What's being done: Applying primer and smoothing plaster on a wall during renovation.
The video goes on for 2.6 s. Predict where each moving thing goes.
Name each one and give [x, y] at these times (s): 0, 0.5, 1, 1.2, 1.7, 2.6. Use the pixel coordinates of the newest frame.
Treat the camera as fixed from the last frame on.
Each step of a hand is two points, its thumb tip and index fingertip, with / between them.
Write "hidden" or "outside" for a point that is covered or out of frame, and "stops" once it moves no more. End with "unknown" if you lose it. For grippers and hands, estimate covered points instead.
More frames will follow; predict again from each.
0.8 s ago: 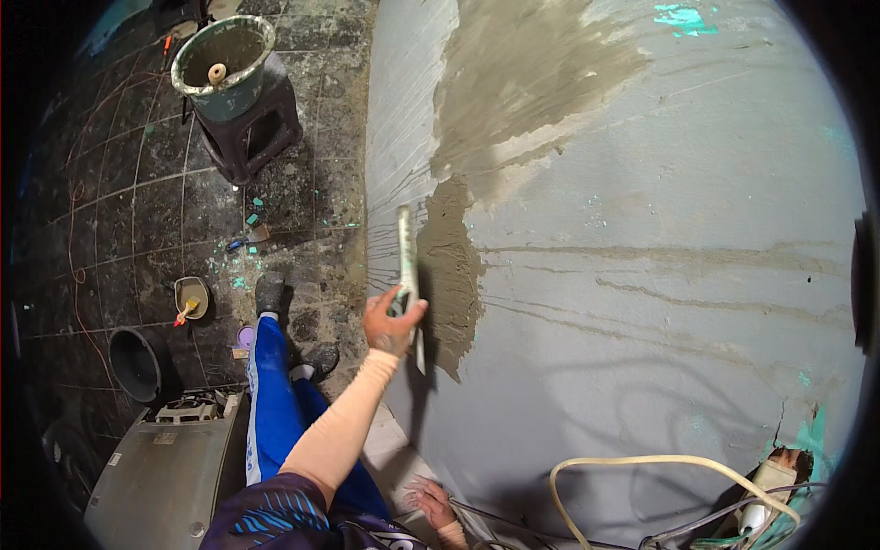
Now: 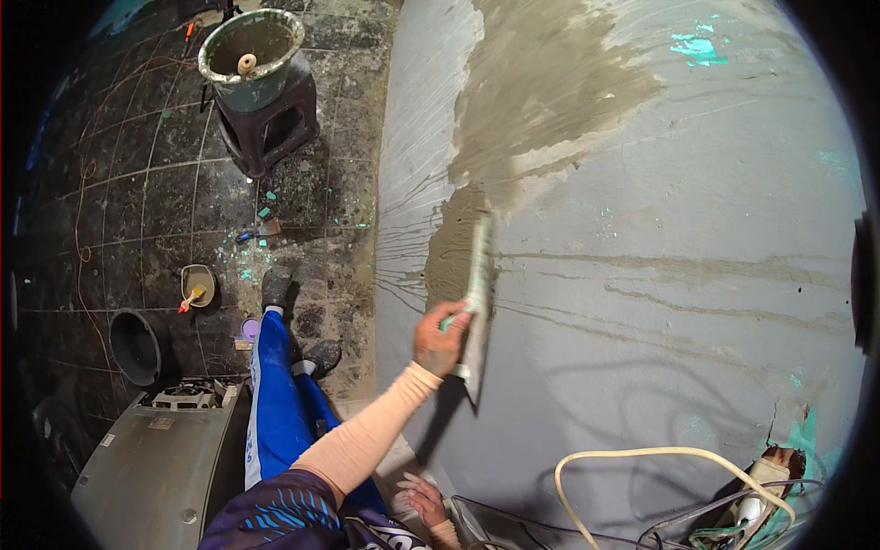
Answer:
metal plastering trowel with green handle: [477, 305] [455, 298] [421, 302] [419, 305] [516, 300] [501, 298]
left hand: [465, 313]/[463, 306] [449, 294]/[446, 295] [410, 303]/[409, 305] [413, 296]/[411, 302] [496, 313]/[494, 307] [488, 302]/[485, 299]

